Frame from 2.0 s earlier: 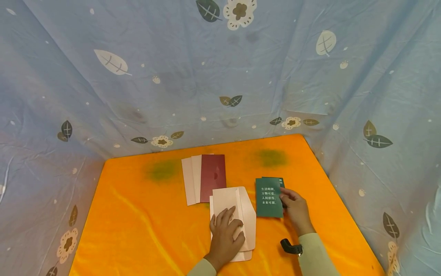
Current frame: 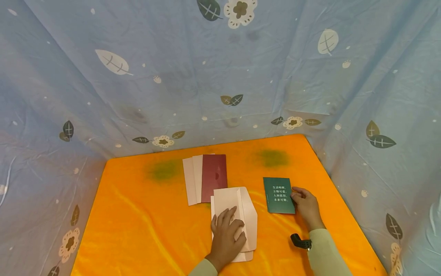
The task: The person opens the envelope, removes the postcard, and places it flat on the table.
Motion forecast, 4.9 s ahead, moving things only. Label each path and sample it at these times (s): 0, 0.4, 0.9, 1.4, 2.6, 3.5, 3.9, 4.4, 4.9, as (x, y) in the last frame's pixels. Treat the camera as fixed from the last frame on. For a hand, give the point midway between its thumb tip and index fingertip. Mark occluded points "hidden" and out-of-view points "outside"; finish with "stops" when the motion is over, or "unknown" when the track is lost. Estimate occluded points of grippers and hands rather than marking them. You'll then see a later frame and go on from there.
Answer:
left hand: (244, 232) (244, 232) (244, 232) (244, 233) (244, 233) (245, 232) (242, 228) (228, 205) (212, 195)
right hand: (295, 192) (297, 192) (297, 194) (287, 195) (253, 218) stops

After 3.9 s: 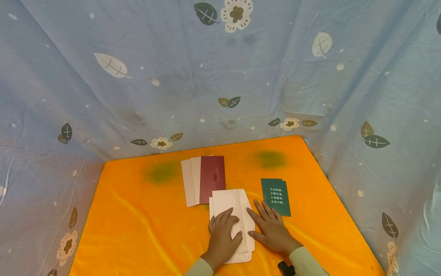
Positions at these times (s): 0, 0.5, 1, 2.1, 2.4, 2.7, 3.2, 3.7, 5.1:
left hand: (241, 228) (227, 206) (210, 196) (181, 174) (181, 172) (183, 172) (185, 171) (190, 172) (203, 179)

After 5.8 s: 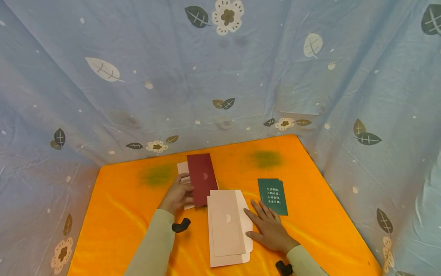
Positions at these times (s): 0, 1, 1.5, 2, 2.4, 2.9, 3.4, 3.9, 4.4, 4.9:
dark red envelope: (203, 180) (190, 169) (193, 169) (200, 176) (207, 183) (215, 196) (222, 209) (226, 219) (227, 223) (230, 223)
left hand: (192, 180) (178, 173) (180, 174) (187, 181) (193, 188) (201, 201) (208, 214) (214, 222) (215, 226) (212, 221)

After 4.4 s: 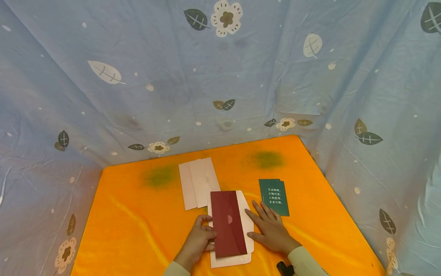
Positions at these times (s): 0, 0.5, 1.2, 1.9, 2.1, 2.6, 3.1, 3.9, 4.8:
left hand: (216, 226) (213, 222) (228, 229) (229, 237) stops
right hand: (249, 223) (249, 222) (249, 222) (249, 222) (249, 222) (248, 222) (248, 219) (237, 228) (237, 231)

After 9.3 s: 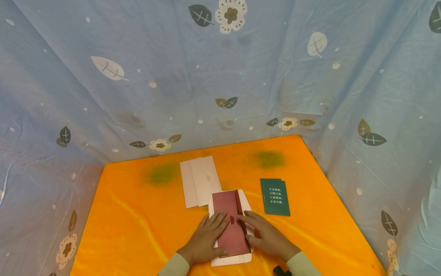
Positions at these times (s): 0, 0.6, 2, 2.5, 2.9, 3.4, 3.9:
right hand: (243, 228) (247, 226) (253, 227) unknown

